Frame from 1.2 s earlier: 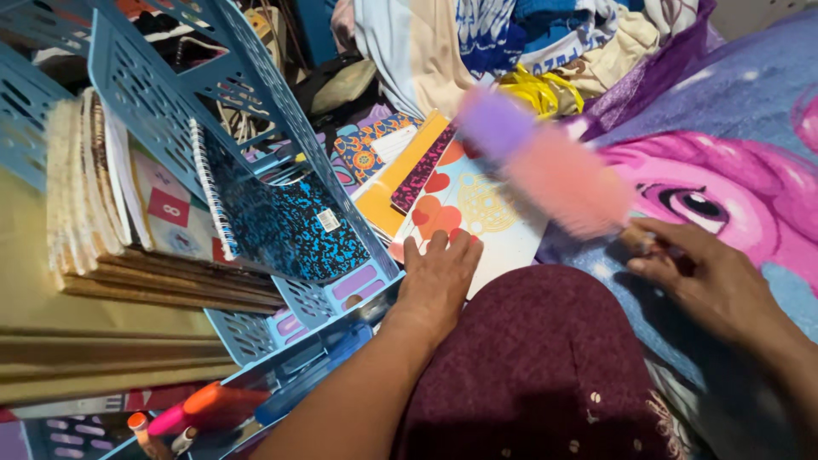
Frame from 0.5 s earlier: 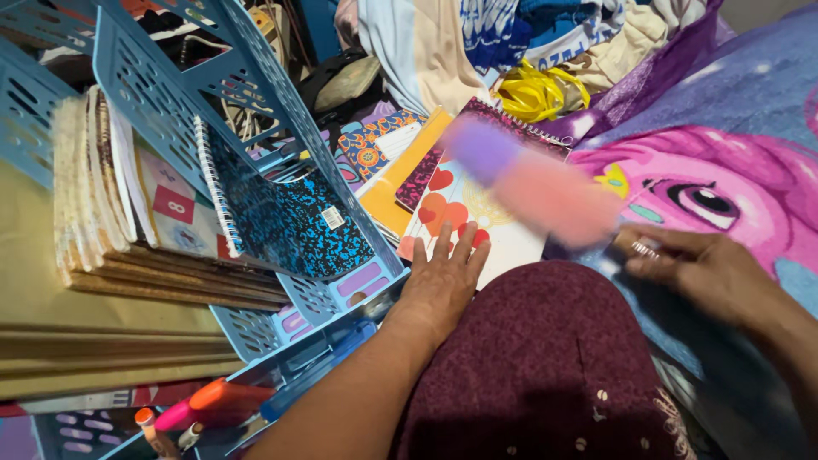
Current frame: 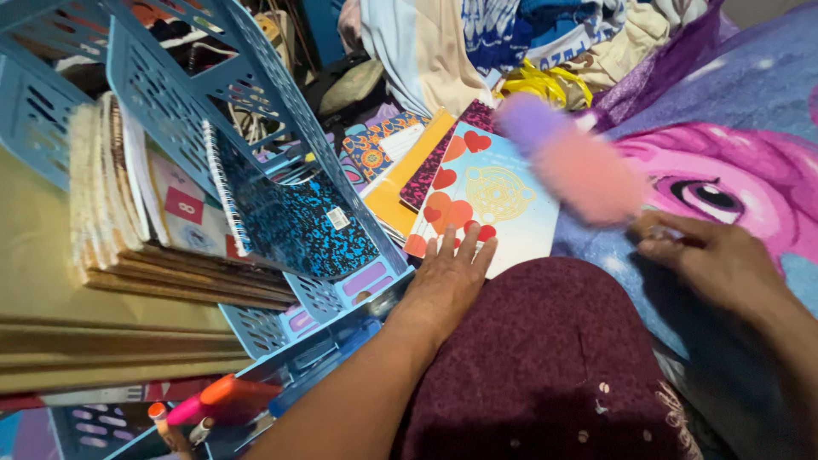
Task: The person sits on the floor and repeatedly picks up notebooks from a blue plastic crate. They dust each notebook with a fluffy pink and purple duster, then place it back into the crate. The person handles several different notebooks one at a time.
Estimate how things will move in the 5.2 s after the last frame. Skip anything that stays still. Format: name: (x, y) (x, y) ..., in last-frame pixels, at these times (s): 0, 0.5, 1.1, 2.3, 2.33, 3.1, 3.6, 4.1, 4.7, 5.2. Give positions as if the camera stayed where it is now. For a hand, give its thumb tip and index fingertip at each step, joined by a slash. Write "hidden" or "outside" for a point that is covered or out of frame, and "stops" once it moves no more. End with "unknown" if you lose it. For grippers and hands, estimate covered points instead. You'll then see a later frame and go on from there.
pink and purple fluffy duster: (582, 169) (664, 110) (588, 172) (662, 137) (666, 134) (547, 191) (540, 203) (714, 93) (552, 193) (576, 171)
notebook with cartoon girl and hearts cover: (488, 198) (501, 88) (456, 176) (499, 101) (498, 132) (478, 206) (485, 198) (546, 102) (456, 188) (466, 189)
left hand: (465, 272)/(491, 233) (423, 133)/(420, 102) (401, 199)/(406, 186) (437, 142)/(454, 110) (442, 158)/(463, 127) (446, 258)/(478, 223) (441, 255)/(476, 224) (430, 124)/(438, 79) (404, 200)/(410, 186) (400, 199)/(405, 185)
right hand: (645, 253)/(647, 227) (708, 229)/(696, 198) (649, 252)/(643, 226) (707, 236)/(685, 208) (708, 234)/(685, 206) (692, 271)/(664, 246) (670, 271)/(645, 249) (753, 209)/(742, 173) (657, 269)/(630, 245) (655, 247)/(641, 218)

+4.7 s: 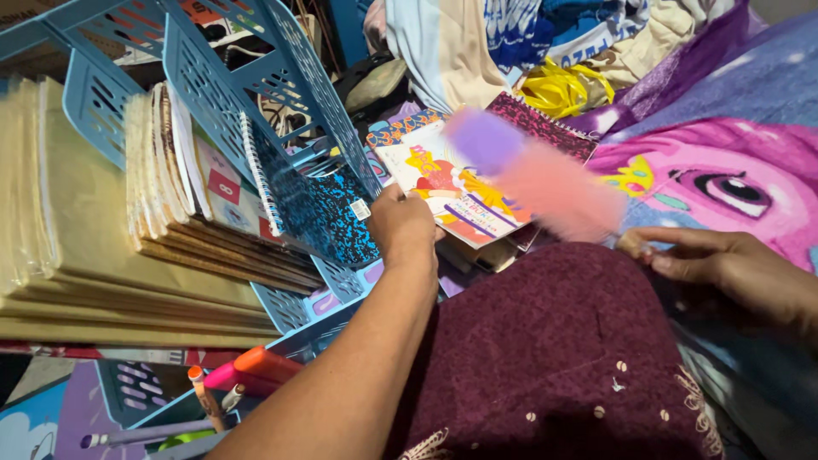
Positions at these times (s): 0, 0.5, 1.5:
pink and purple fluffy duster: (556, 188) (579, 167) hidden
notebook with cartoon girl and hearts cover: (463, 183) (472, 183) (417, 163)
left hand: (414, 194)/(420, 182) (410, 193)/(415, 181) (317, 317)/(328, 275)
right hand: (658, 259)/(633, 238) (656, 238)/(643, 211) (449, 41)/(442, 58)

